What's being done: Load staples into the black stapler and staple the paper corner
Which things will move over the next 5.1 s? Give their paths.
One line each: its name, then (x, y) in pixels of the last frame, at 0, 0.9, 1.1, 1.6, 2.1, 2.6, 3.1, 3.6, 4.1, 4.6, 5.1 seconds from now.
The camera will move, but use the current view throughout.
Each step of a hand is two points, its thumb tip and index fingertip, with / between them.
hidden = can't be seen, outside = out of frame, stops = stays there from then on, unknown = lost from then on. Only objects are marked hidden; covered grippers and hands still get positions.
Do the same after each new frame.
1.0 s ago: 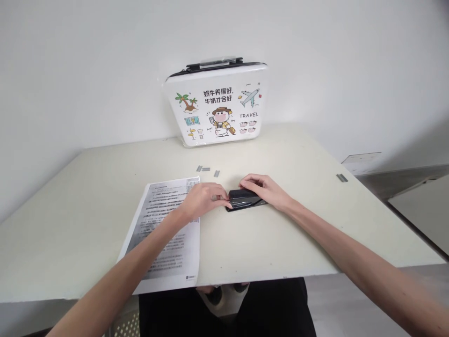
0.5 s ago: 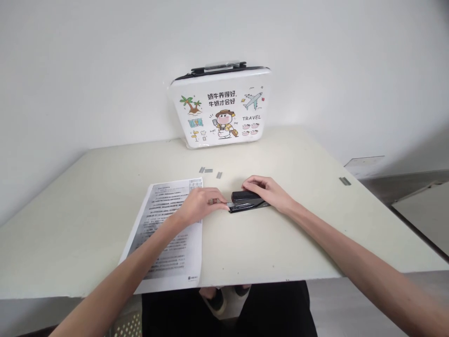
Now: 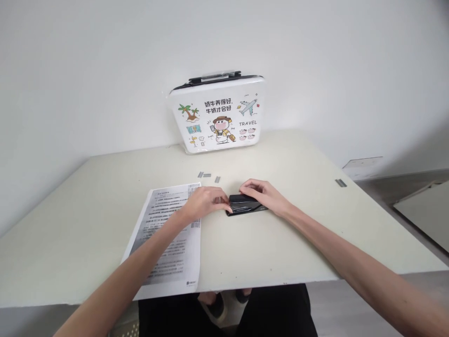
black stapler: (246, 204) (242, 205) (241, 206) (245, 215) (245, 226) (236, 227) (238, 226) (241, 225) (240, 225) stops
printed paper sheets: (167, 238) (163, 244) (170, 251) (197, 245) (187, 251) (192, 250) (194, 252) (200, 253) (203, 249) stops
left hand: (234, 211)/(225, 207) (187, 186)/(181, 188) (195, 189)/(190, 188) (209, 183)/(205, 182) (219, 235)/(223, 216) (233, 249)/(233, 213) (240, 250)/(234, 211) (243, 246)/(235, 205) (243, 243)/(236, 206) stops
right hand: (239, 189)/(240, 194) (239, 191)/(240, 200) (239, 192)/(240, 201) (239, 202)/(254, 213) (240, 209)/(258, 222) (223, 205)/(231, 214) (229, 205)/(233, 216) (231, 205)/(230, 208) (230, 207)/(229, 205) (229, 208)/(229, 208) (228, 212)/(227, 206)

